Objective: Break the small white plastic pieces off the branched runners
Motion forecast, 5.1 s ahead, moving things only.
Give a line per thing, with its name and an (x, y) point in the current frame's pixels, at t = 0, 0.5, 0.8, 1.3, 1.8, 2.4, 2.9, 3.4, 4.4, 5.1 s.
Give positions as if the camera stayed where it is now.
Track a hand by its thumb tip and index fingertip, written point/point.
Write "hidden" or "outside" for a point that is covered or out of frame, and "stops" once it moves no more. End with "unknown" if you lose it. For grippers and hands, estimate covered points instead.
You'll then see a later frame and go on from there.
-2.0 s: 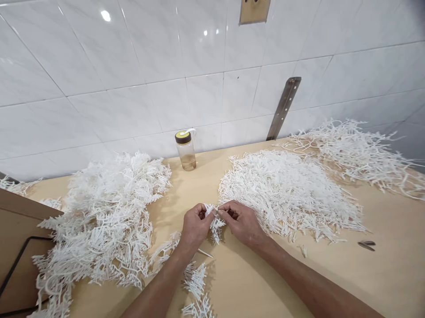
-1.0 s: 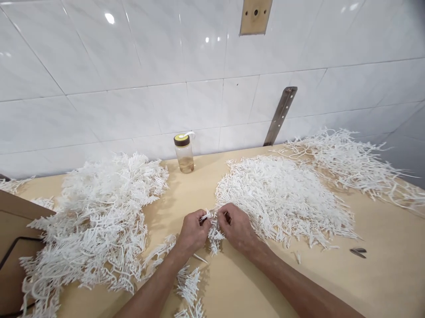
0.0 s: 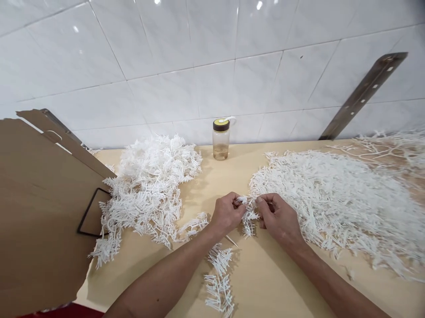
white branched plastic runner: (248, 215) (246, 209) (244, 212) (244, 224) (247, 212) (236, 201) (240, 210) (247, 216) stops
left hand: (243, 208)/(244, 206) (241, 201)/(240, 200) (241, 204)/(239, 203) (242, 204)/(240, 203) (243, 203)/(240, 203) (232, 190)/(227, 192) (241, 202)/(239, 200) (246, 207)/(245, 205) (243, 206)/(243, 205) (243, 206)/(246, 205)
right hand: (256, 199)/(258, 202) (258, 197)/(258, 199) (258, 197)/(259, 200) (250, 234)/(244, 207) (264, 196)/(257, 199) (257, 209)/(254, 215) (261, 206)/(257, 203) (260, 209)/(258, 205) unknown

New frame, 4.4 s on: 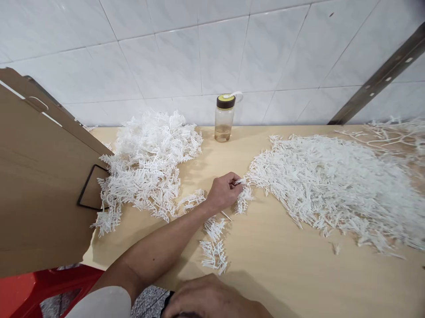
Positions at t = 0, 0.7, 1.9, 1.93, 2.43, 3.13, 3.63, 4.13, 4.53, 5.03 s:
left hand: (242, 188)/(242, 187) (242, 187)/(245, 187) (240, 187)/(242, 184) (240, 187)/(242, 184) (243, 185)/(243, 185) (244, 186)/(244, 187) (239, 180)/(237, 179) (240, 182)/(239, 181) (239, 182)/(242, 179) (239, 182)/(242, 179)

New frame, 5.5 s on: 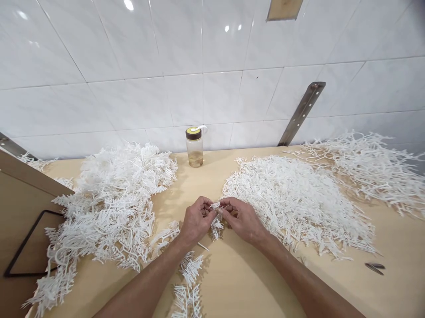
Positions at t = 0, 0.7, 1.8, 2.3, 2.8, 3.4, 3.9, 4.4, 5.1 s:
white branched plastic runner: (216, 222) (217, 222) (217, 225) (218, 229) stops
left hand: (217, 211)/(213, 207) (219, 212)/(219, 209) (219, 213)/(221, 216) (219, 217)/(220, 221) (219, 215)/(222, 217) (220, 214)/(223, 216) (219, 216)/(221, 220) (219, 219)/(220, 220) (222, 215)/(224, 218)
right hand: (221, 209)/(219, 207) (223, 207)/(223, 208) (230, 212)/(232, 220) (241, 199)/(239, 199) (226, 212)/(222, 214) (227, 217)/(226, 220) (231, 214)/(229, 217) (236, 204)/(234, 208) (226, 213)/(222, 215)

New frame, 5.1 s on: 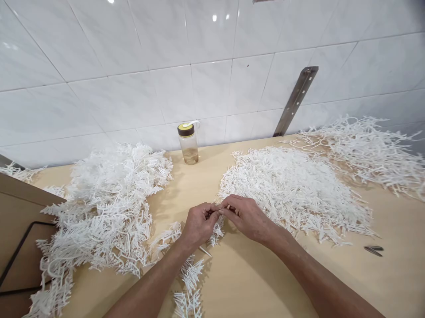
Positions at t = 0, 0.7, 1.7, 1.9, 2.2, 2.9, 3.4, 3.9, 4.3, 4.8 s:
white branched plastic runner: (217, 228) (217, 227) (214, 220) (217, 220) (217, 221) (215, 221) (214, 221) (211, 220) (211, 220) (216, 223)
left hand: (220, 212)/(222, 214) (219, 211)/(219, 216) (217, 202)/(213, 203) (216, 201)/(213, 206) (226, 218)/(221, 209) (216, 204)/(214, 212) (215, 202)/(213, 210) (214, 200)/(212, 210) (216, 201)/(213, 209) (217, 205)/(215, 214)
right hand: (224, 210)/(221, 212) (226, 205)/(224, 209) (222, 206)/(217, 205) (223, 206)/(222, 208) (221, 204)/(223, 208) (221, 206)/(220, 208) (220, 208)/(217, 209) (219, 209)/(218, 212) (225, 209)/(223, 212) (232, 201)/(233, 204)

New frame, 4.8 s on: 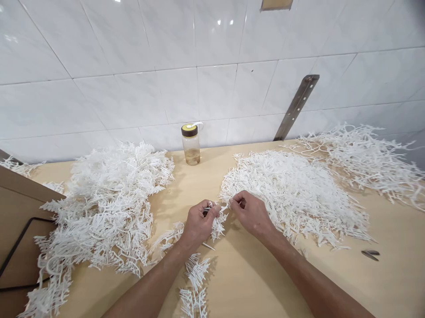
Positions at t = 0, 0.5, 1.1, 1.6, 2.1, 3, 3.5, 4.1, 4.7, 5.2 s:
white branched plastic runner: (218, 223) (217, 223) (216, 224) (217, 225) (216, 225) (213, 222) (213, 225) (210, 212) (218, 218) (225, 214)
left hand: (219, 205)/(217, 215) (220, 205)/(216, 213) (221, 205)/(215, 216) (220, 206)/(213, 216) (218, 206)/(211, 216) (213, 202)/(211, 211) (214, 204)/(211, 213) (207, 196)/(209, 205) (212, 201)/(214, 206) (222, 208)/(219, 208)
right hand: (234, 202)/(234, 205) (224, 206)/(221, 208) (225, 209)/(219, 212) (225, 211)/(221, 212) (225, 212)/(222, 214) (219, 207)/(215, 206) (220, 213)/(220, 217) (238, 192)/(240, 193) (220, 206)/(220, 208) (227, 200)/(227, 204)

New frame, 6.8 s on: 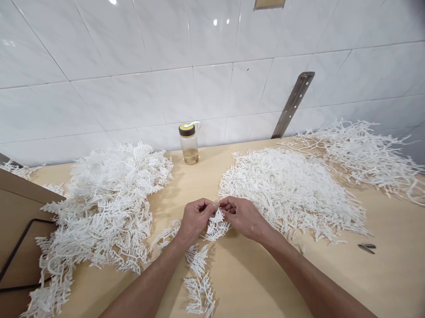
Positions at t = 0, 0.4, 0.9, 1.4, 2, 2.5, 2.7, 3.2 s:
left hand: (219, 203)/(216, 212) (221, 210)/(220, 206) (219, 207)/(217, 204) (221, 212)/(223, 212) (224, 213)/(217, 219) (224, 215)/(220, 218) stops
right hand: (221, 210)/(217, 208) (222, 210)/(221, 208) (222, 208)/(222, 210) (219, 203)/(223, 209) (221, 199)/(221, 202) (223, 208)/(222, 213) (226, 208)/(229, 216) (228, 206)/(229, 211)

